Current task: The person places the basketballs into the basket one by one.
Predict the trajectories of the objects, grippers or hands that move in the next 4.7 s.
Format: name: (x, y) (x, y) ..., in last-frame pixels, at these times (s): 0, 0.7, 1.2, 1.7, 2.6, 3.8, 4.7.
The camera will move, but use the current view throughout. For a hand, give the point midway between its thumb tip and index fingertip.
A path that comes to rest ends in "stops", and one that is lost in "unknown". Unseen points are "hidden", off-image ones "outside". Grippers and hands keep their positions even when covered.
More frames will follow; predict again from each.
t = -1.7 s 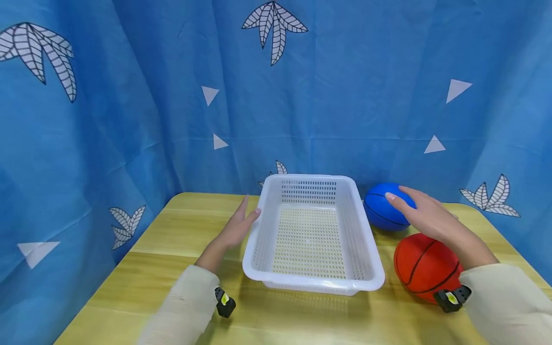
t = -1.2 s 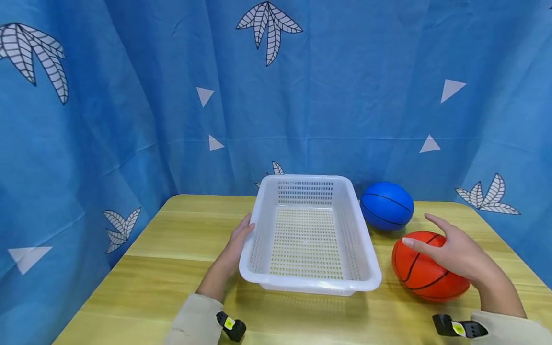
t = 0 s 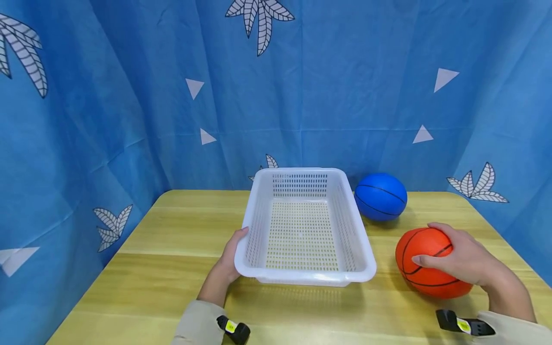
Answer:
orange basketball: (434, 263) (431, 254) (422, 241) (418, 230) (360, 227) (321, 253) (317, 252)
right hand: (421, 239) (427, 229) (425, 218) (427, 211) (373, 215) (316, 242) (308, 240)

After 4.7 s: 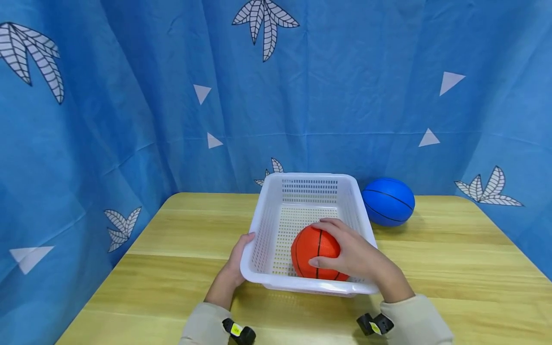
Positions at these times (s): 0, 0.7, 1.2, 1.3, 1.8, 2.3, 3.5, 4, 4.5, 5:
blue basketball: (388, 202) (388, 202) (388, 202) (388, 202) (386, 200) (384, 199) (387, 183) (356, 173) (325, 188) (318, 200)
right hand: (313, 242) (382, 192) (404, 198) (405, 197) (397, 192) (397, 192) (406, 176) (376, 165) (334, 180) (321, 194)

